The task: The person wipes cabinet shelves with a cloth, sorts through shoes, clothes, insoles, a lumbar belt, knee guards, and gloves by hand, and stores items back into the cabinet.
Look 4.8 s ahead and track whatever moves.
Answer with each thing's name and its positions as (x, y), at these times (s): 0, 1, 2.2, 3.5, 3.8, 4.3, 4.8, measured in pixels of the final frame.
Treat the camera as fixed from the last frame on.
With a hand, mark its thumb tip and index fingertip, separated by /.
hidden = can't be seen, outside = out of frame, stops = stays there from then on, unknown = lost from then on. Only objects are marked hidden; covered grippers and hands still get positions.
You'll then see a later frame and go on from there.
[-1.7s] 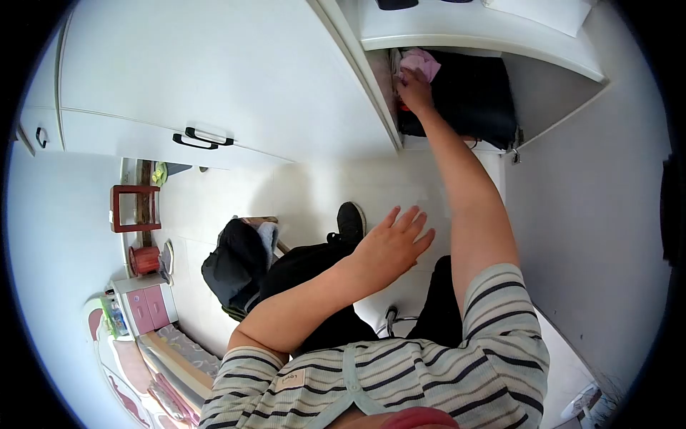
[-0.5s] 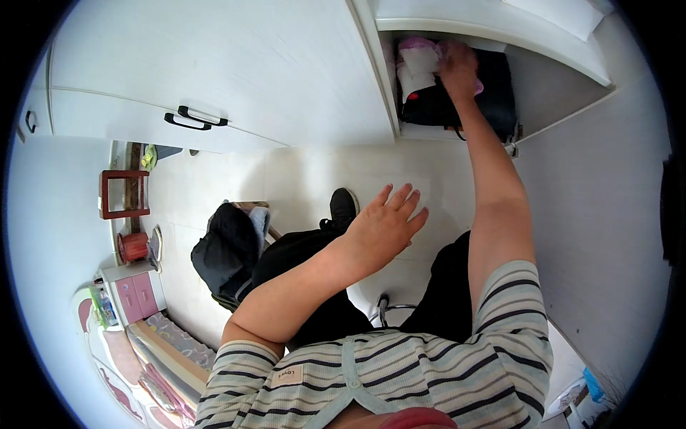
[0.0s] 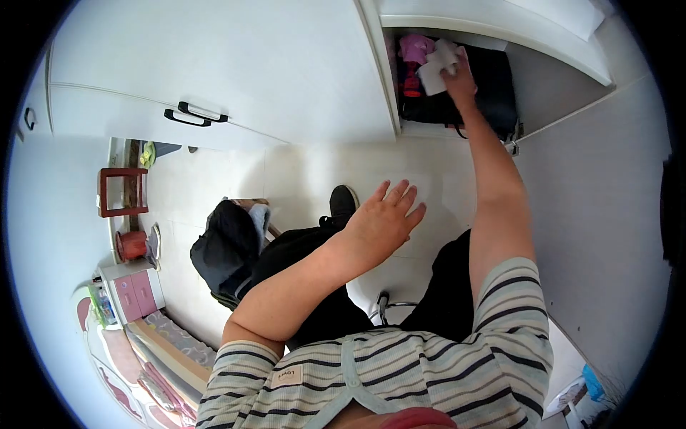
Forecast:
light pink fabric piece: (463, 66) (441, 125) (362, 166) (406, 188) (413, 199) (382, 184) (351, 181)
cream white fabric sleeves: (437, 68) (497, 201) (348, 167) (438, 194) (443, 206) outside (169, 379)
darker pink fabric piece: (415, 47) (415, 47) (431, 69) (447, 147) (435, 177) (401, 135) hidden
blue and red knitted covers: (412, 82) (412, 82) (412, 82) (407, 65) (406, 65) (432, 86) (450, 90)
left hand: (405, 235)/(422, 205) (396, 120)/(394, 112) (383, 142)/(379, 133) (411, 203)/(414, 172) (416, 212)/(417, 187) (405, 163)/(401, 139) (366, 159)/(364, 134)
right hand: (440, 69)/(454, 55) (498, 109)/(484, 96) (427, 73)/(432, 77) (396, 74)/(414, 66) (397, 82)/(410, 74) (432, 105)/(438, 93) (447, 108)/(452, 101)

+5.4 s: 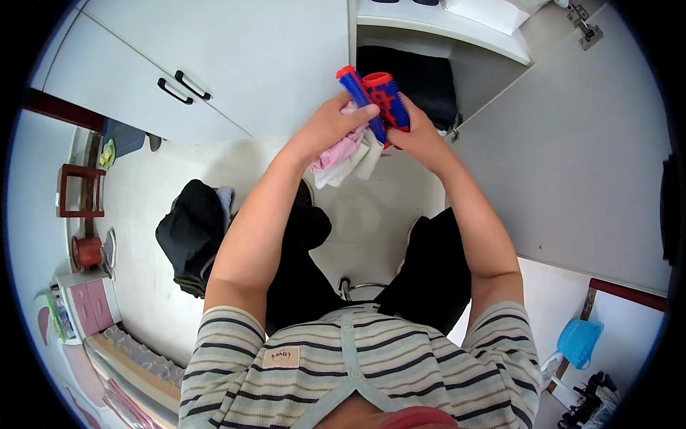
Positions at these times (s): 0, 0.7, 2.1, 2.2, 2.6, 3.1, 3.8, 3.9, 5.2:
light pink fabric piece: (338, 151) (336, 161) (341, 143) (336, 141) (321, 134) (277, 133) (297, 159) (309, 172) (331, 148)
cream white fabric sleeves: (362, 159) (357, 172) (362, 152) (358, 149) (345, 141) (302, 140) (322, 170) (332, 189) (357, 160)
darker pink fabric piece: hidden (383, 175) hidden hidden (372, 129) (327, 129) (353, 176) (359, 185) (385, 157)
blue and red knitted covers: (375, 102) (358, 111) (361, 93) (356, 89) (337, 76) (278, 73) (312, 96) (335, 116) (459, 5)
black fabric bag with green logo: (418, 84) (418, 84) (409, 78) (410, 77) (439, 64) (365, 181) (324, 231) (321, 240) (328, 231)
left hand: (374, 105)/(369, 104) (372, 118)/(362, 110) (361, 105)/(359, 97) (357, 101)/(354, 92) (342, 87)/(340, 76) (284, 82)/(284, 72) (316, 106)/(317, 92) (336, 123)/(338, 105) (333, 89)/(348, 89)
right hand: (387, 131)/(380, 100) (382, 94)/(349, 91) (398, 79)/(392, 84) (404, 71)/(400, 75) (454, 49)/(447, 44) (396, 205)/(385, 204) (337, 262)/(336, 273) (341, 261)/(345, 260) (462, 29)/(467, 7)

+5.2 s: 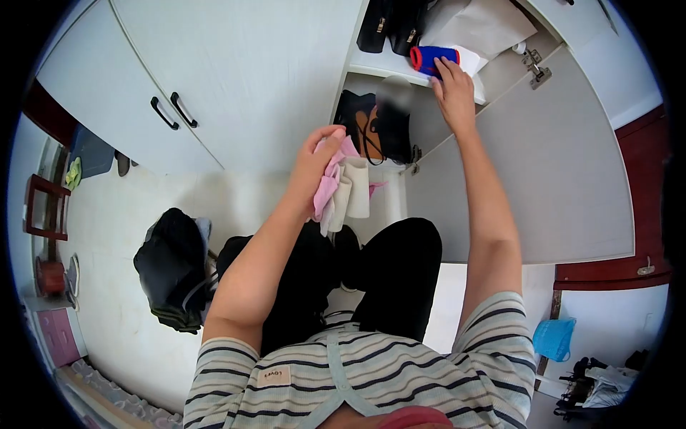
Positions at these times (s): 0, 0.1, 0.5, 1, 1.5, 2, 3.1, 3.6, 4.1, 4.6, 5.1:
light pink fabric piece: (330, 180) (326, 176) (321, 174) (273, 142) (157, 263) (152, 268) (135, 262) (131, 262) (173, 203) stops
cream white fabric sleeves: (352, 191) (349, 187) (344, 182) (279, 175) (163, 257) (164, 266) (150, 255) (151, 266) stops
darker pink fabric piece: (375, 188) (373, 185) (369, 180) (248, 245) (181, 283) (175, 286) (180, 286) (176, 294) (169, 307) stops
blue and red knitted covers: (434, 60) (436, 60) (436, 60) (435, 75) stops
left hand: (337, 131)/(343, 130) (331, 128)/(340, 130) (326, 128)/(335, 131) (218, 147)/(223, 136) (172, 277)/(147, 267) (179, 290)/(142, 278) (172, 277)/(148, 265) (160, 284)/(134, 270) (154, 291)/(134, 284) (154, 292)/(134, 287) (152, 304)/(141, 302)
right hand: (433, 79)/(440, 61) (435, 75)/(443, 57) (437, 79)/(442, 59) (363, 187)/(353, 173) (362, 206)/(356, 194) (366, 206)/(361, 195) (364, 207)/(359, 196) (385, 164)/(385, 159) (388, 161)/(387, 164) (393, 146)/(386, 150) (401, 166)/(403, 163)

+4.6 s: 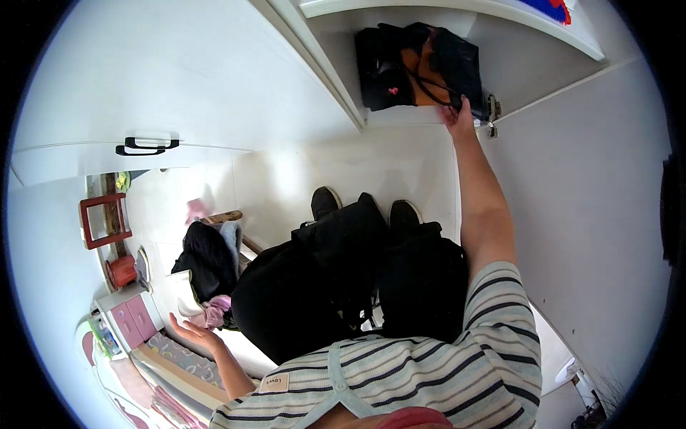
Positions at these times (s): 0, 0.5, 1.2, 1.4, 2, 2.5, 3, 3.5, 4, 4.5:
black and orange lumbar belt: (442, 69) (456, 94) (492, 169) (496, 176) (483, 197) (318, 348) (301, 345) (311, 332) (297, 335) (297, 335)
left hand: (183, 323)/(170, 315) (188, 325)/(182, 319) (189, 352)/(168, 353) (219, 350)/(197, 322) (442, 195)/(445, 174) (241, 387)/(205, 338) (214, 411)/(201, 400) (270, 309)/(269, 293) (335, 317)/(326, 294) (374, 323)/(377, 295)
right hand: (461, 95)/(451, 100) (472, 132)/(474, 126) (504, 208)/(506, 196) (504, 211)/(504, 200) (495, 265)/(498, 246) (392, 422)/(395, 421) (366, 380)/(358, 352) (352, 363)/(342, 336) (454, 337)/(453, 328) (408, 151)/(414, 150)

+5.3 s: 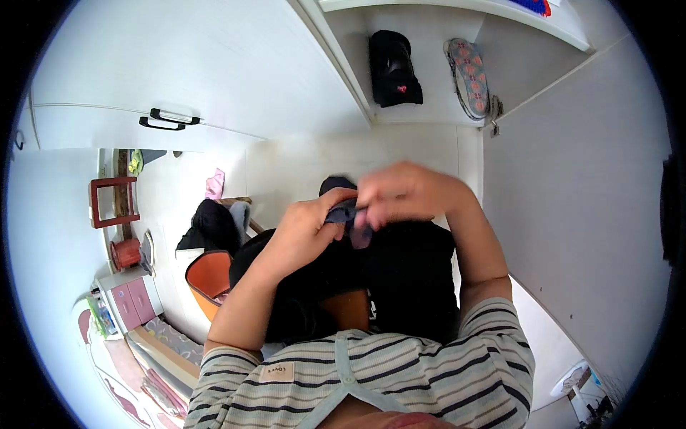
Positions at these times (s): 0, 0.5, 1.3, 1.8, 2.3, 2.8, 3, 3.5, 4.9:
dark pouch with strap: (352, 217) (342, 193) (316, 178) hidden hidden hidden hidden hidden hidden
black knee guards: (393, 69) (393, 67) (389, 122) (340, 165) (282, 158) (282, 167) (286, 165) (284, 165) (288, 178)
stack of embroidered insoles: (468, 78) (468, 78) (468, 78) (468, 78) (468, 78) (467, 74) (458, 76) (453, 76) (419, 92)
left hand: (339, 224)/(350, 199) (333, 216)/(347, 175) (308, 197)/(321, 155) (314, 251)/(321, 183) (248, 191)/(249, 158) (242, 166)/(254, 156) (241, 171)/(257, 156) (245, 173)/(257, 159) (268, 180)/(269, 166)
right hand: (368, 212)/(357, 215) (404, 85)/(414, 94) (453, 197)/(474, 150) (454, 251)/(479, 170) (384, 192)/(374, 141) (465, 101)/(483, 93) (452, 106)/(470, 101) (439, 91)/(462, 94) (435, 116)/(441, 106)

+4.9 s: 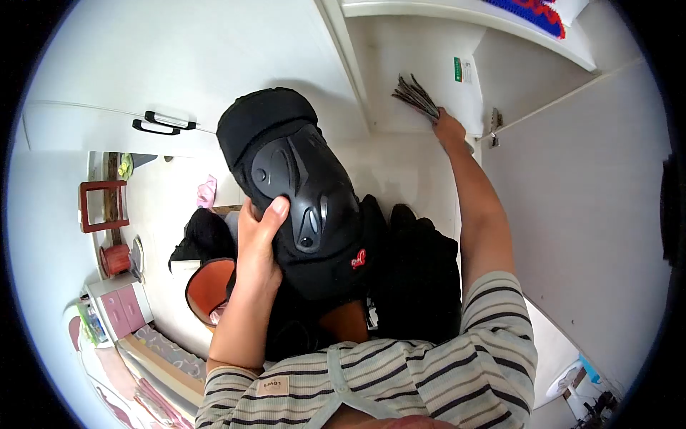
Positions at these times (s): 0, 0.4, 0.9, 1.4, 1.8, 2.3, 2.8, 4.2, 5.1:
black knee guards: (300, 193) (296, 209) (307, 268) (274, 325) (260, 289) (266, 290) (268, 278) (227, 150) (236, 151)
stack of embroidered insoles: (420, 102) (455, 145) (244, 213) (220, 253) (230, 220) (250, 216) (225, 215) (275, 185) (291, 157)
gray wiping cloth: hidden hidden hidden hidden hidden hidden hidden (397, 102) (451, 66)
left hand: (284, 197)/(278, 179) (293, 211)/(284, 184) (253, 223)/(261, 189) (189, 291)/(215, 233) (188, 246)/(216, 208) (202, 241)/(239, 204) (193, 237)/(225, 202) (191, 219)/(209, 201) (194, 220)/(214, 199)
right hand: (435, 127)/(441, 116) (452, 204)/(472, 169) (285, 265)/(234, 234) (247, 295)/(176, 280) unknown

